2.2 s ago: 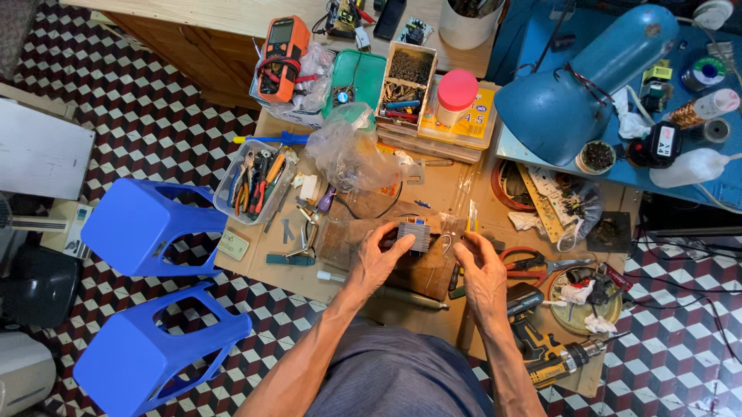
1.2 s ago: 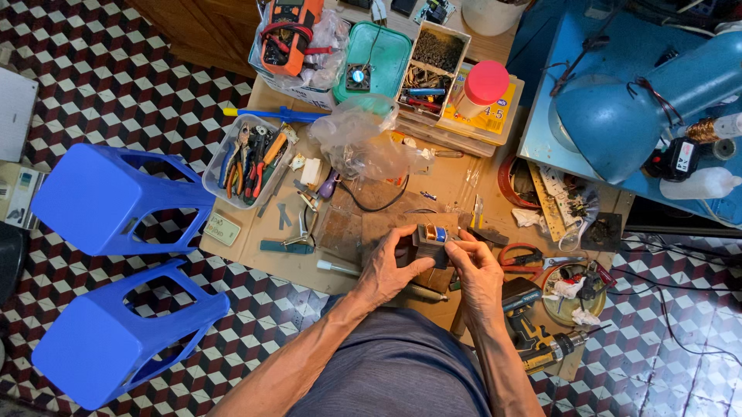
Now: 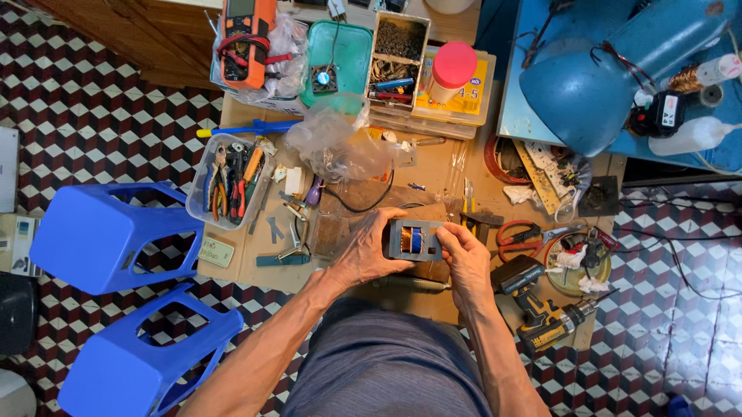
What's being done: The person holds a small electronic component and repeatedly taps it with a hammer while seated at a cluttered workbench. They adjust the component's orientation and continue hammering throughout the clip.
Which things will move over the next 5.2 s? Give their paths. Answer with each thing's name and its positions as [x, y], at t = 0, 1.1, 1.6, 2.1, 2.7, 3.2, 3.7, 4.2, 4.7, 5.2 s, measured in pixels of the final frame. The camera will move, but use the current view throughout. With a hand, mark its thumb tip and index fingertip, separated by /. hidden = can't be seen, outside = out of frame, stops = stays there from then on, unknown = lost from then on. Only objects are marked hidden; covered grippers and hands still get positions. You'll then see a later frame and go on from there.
left hand: [408, 264]/[402, 212] [403, 262]/[410, 207] [418, 245]/[409, 212] [423, 263]/[414, 199] [425, 254]/[415, 199] [429, 246]/[414, 204] [431, 248]/[415, 210] stops
right hand: [443, 232]/[439, 225] [436, 226]/[432, 221] [444, 242]/[440, 237] [444, 248]/[441, 246] [440, 264]/[444, 248] stops

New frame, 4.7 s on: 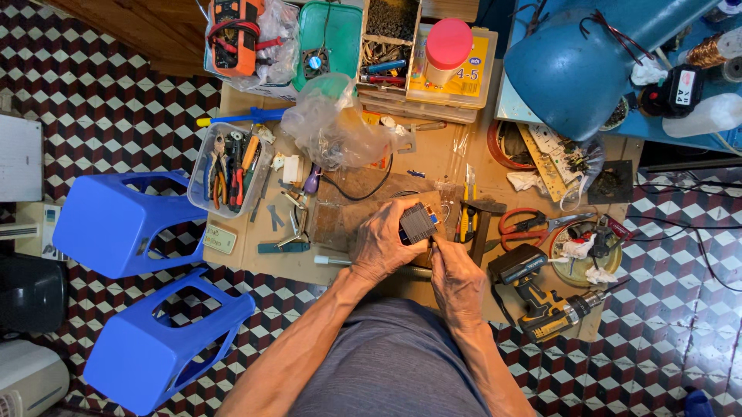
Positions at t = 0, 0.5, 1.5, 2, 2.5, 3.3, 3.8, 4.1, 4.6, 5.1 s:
small grey transformer with blue coil: [417, 222] [414, 222] [417, 223] [416, 222] [413, 222] [414, 223] [416, 223] [409, 217] [402, 208] [414, 209]
E-shaped steel lamination: hidden hidden hidden hidden hidden [460, 248] [476, 252] [480, 255] [481, 261] [510, 267]
left hand: [423, 236]/[413, 203] [424, 236]/[408, 198] [425, 237]/[412, 203] [425, 237]/[410, 202] [423, 237]/[409, 203] [422, 236]/[408, 201] [425, 243]/[413, 198] [415, 234]/[411, 193] [408, 226]/[401, 184] [415, 228]/[417, 186]
right hand: [437, 250]/[437, 237] [437, 248]/[438, 235] [438, 251]/[438, 235] [438, 251]/[439, 236] [437, 252]/[437, 237] [461, 252]/[462, 243] [475, 255]/[475, 249] [480, 260]/[478, 253] [487, 261]/[478, 254] [610, 346]/[592, 335]

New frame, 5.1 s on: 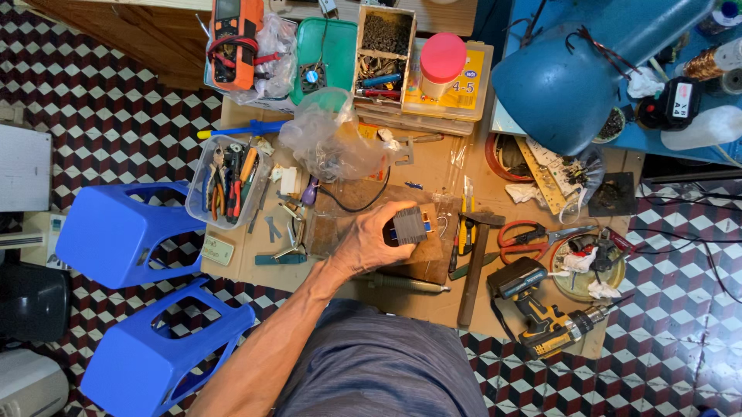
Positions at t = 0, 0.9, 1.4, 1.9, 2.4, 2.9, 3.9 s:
E-shaped steel lamination: [501, 285] [579, 305] [463, 246] stops
looped white wire: hidden hidden hidden hidden [482, 301] [464, 293] [426, 296]
left hand: [410, 245]/[411, 203] [410, 246]/[419, 209] [421, 253]/[420, 206] [415, 260]/[428, 217] [423, 242]/[427, 214] [423, 234]/[427, 212] [423, 233]/[425, 216]
right hand: [598, 369]/[580, 357] [570, 294]/[562, 276] [443, 265]/[454, 262] [428, 273]/[440, 271] [444, 249]/[452, 247] [431, 241]/[439, 241] [419, 244]/[422, 238]

